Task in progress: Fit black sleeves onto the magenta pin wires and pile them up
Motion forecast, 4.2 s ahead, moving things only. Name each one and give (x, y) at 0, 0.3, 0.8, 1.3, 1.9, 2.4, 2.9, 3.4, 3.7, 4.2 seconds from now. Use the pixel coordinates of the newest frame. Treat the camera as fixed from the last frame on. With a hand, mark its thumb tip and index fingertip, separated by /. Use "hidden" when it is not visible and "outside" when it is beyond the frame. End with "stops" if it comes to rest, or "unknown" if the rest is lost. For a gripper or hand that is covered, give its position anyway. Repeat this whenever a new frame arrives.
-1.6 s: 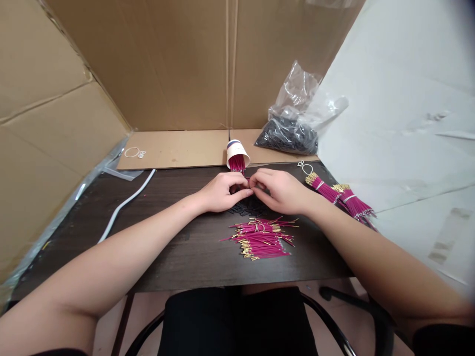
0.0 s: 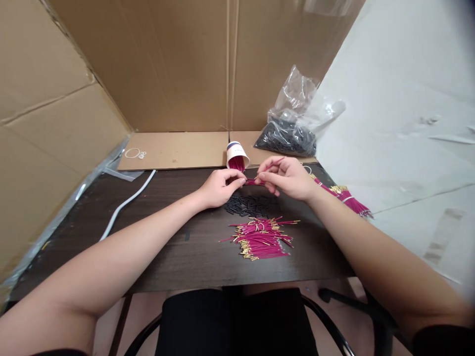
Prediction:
left hand: (245, 181)/(246, 185) (246, 182)/(246, 184) (247, 182)/(247, 184) (246, 182)/(247, 183) (247, 184)/(248, 184) (248, 185)/(248, 187) (248, 186)/(247, 188) (234, 177)/(237, 177) (236, 179)/(237, 180) (236, 181)/(237, 181)
right hand: (256, 175)/(260, 175) (252, 180)/(254, 179) (251, 181)/(253, 179) (251, 179)/(252, 178) (249, 183)/(249, 182) (250, 183)/(253, 184) (253, 183)/(253, 184) (252, 180)/(251, 182) (252, 182)/(252, 183) (258, 182)/(260, 181)

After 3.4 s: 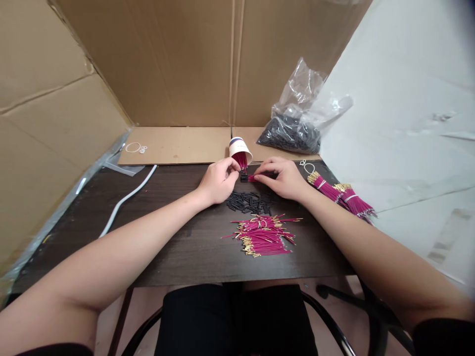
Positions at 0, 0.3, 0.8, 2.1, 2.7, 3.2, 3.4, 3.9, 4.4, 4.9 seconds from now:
white paper cup: (240, 151) (240, 151) (240, 151) (240, 151) (240, 151) (240, 151) (240, 151) (240, 151) (248, 159) (249, 161)
bunch of sleeved magenta wires: (251, 180) (251, 180) (252, 179) (251, 167) (245, 168) (249, 160) (250, 165) (253, 162) (255, 168) (254, 169)
left hand: (236, 173)/(239, 173) (238, 175)/(239, 176) (238, 177)/(239, 177) (253, 176)/(252, 171) (249, 165)/(244, 173) (248, 166)/(245, 170) (233, 164)/(229, 166) (231, 157)/(225, 170) (244, 165)/(237, 176) (247, 169)/(241, 179)
right hand: (254, 176)/(254, 178) (254, 178)/(254, 179) (260, 178)/(262, 178) (257, 173)/(260, 179) (250, 179)/(251, 185) (258, 171)/(260, 183) (260, 174)/(262, 182) (261, 170)/(263, 179) stops

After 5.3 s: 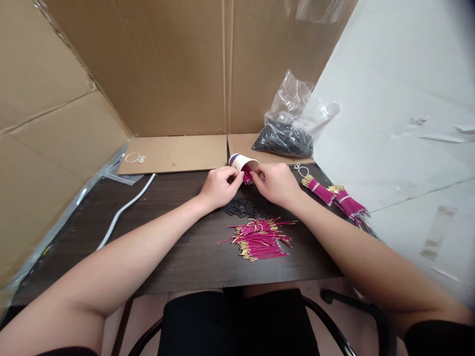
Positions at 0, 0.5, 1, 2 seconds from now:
sleeved magenta pin wire: hidden (252, 184) (252, 183) (248, 171)
left hand: (243, 174)/(237, 184) (234, 167)/(231, 180) (233, 166)/(230, 179) (241, 173)/(237, 183)
right hand: (253, 173)/(256, 179) (264, 183)/(268, 182) (263, 183)/(264, 187) (252, 170)/(256, 173)

